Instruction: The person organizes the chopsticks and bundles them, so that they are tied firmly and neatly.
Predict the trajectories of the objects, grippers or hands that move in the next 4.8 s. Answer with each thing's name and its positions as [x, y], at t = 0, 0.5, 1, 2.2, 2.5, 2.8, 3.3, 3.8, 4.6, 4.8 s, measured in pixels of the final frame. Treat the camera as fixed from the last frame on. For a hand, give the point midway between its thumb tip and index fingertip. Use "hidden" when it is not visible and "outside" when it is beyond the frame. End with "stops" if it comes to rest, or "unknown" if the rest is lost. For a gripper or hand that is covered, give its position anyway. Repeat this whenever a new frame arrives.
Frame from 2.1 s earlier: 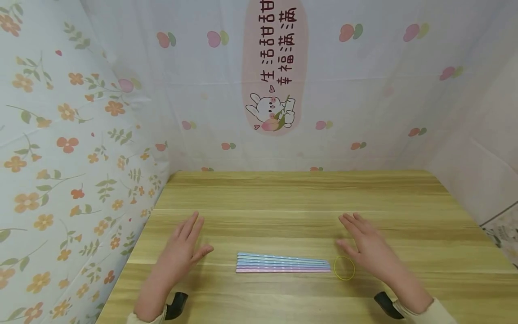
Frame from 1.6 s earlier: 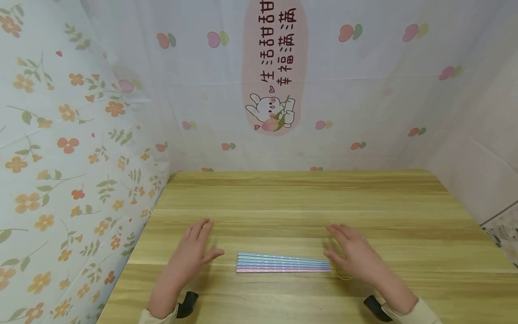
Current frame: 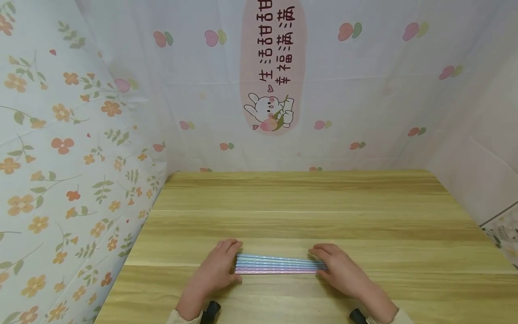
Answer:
left hand: [244, 262] [245, 265] [247, 265] [248, 270] [247, 272] stops

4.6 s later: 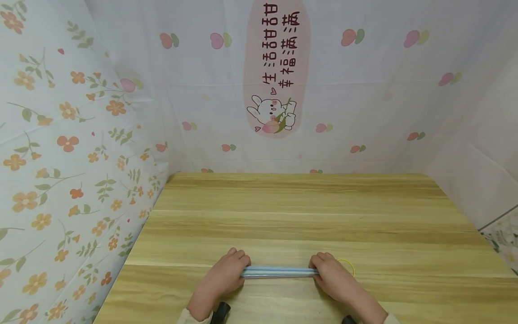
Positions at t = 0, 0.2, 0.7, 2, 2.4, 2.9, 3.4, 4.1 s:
left hand: [248, 275] [248, 275] [247, 276] [251, 275] [252, 276] [260, 286] [252, 275] [258, 280]

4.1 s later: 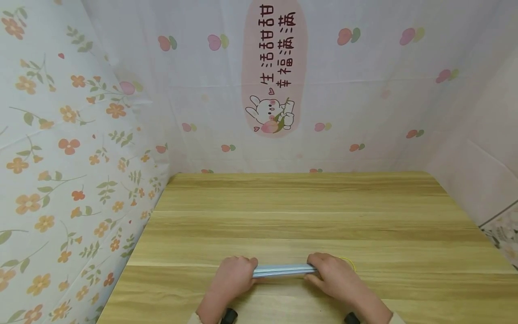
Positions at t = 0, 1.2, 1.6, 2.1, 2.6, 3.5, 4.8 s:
right hand: [310, 275] [310, 279] [311, 279] [311, 270] [317, 254] [318, 251] [314, 251]

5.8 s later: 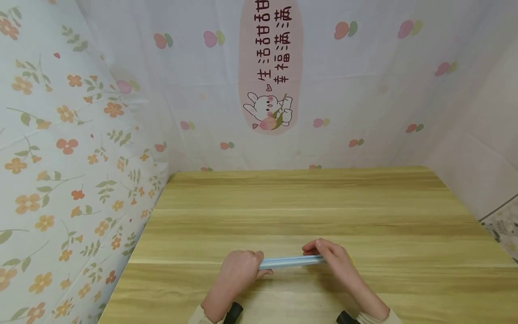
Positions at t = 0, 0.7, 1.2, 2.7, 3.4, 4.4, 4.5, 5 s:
right hand: [313, 245] [323, 236] [319, 238] [313, 244] [324, 235] stops

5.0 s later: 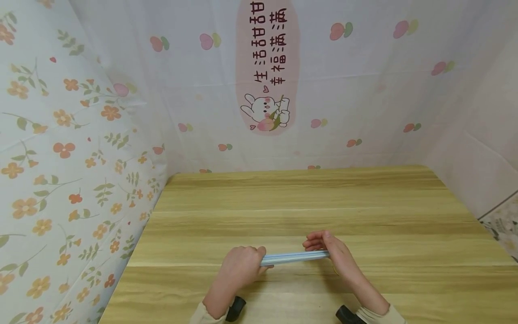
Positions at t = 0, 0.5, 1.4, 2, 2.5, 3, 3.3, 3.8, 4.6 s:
yellow rubber band: hidden hidden [343, 265] [343, 265] [343, 265] [341, 265] [339, 263] [333, 259] [326, 248]
right hand: [320, 235] [319, 235] [348, 261] [345, 277] [347, 281] [347, 275] [345, 272] [342, 258] [334, 250]

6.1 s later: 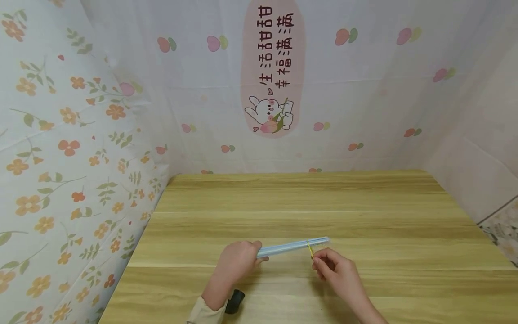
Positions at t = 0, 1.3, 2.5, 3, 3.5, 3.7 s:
bunch of pastel chopsticks: [282, 248] [279, 245] [275, 238] [272, 237] [275, 233] [276, 234]
yellow rubber band: [311, 250] [312, 255] [308, 255] [304, 248] [309, 239] [311, 239]
left hand: [263, 259] [260, 255] [258, 252] [257, 252] [260, 249] [260, 249]
right hand: [316, 261] [318, 262] [309, 270] [306, 252] [315, 236] [316, 234]

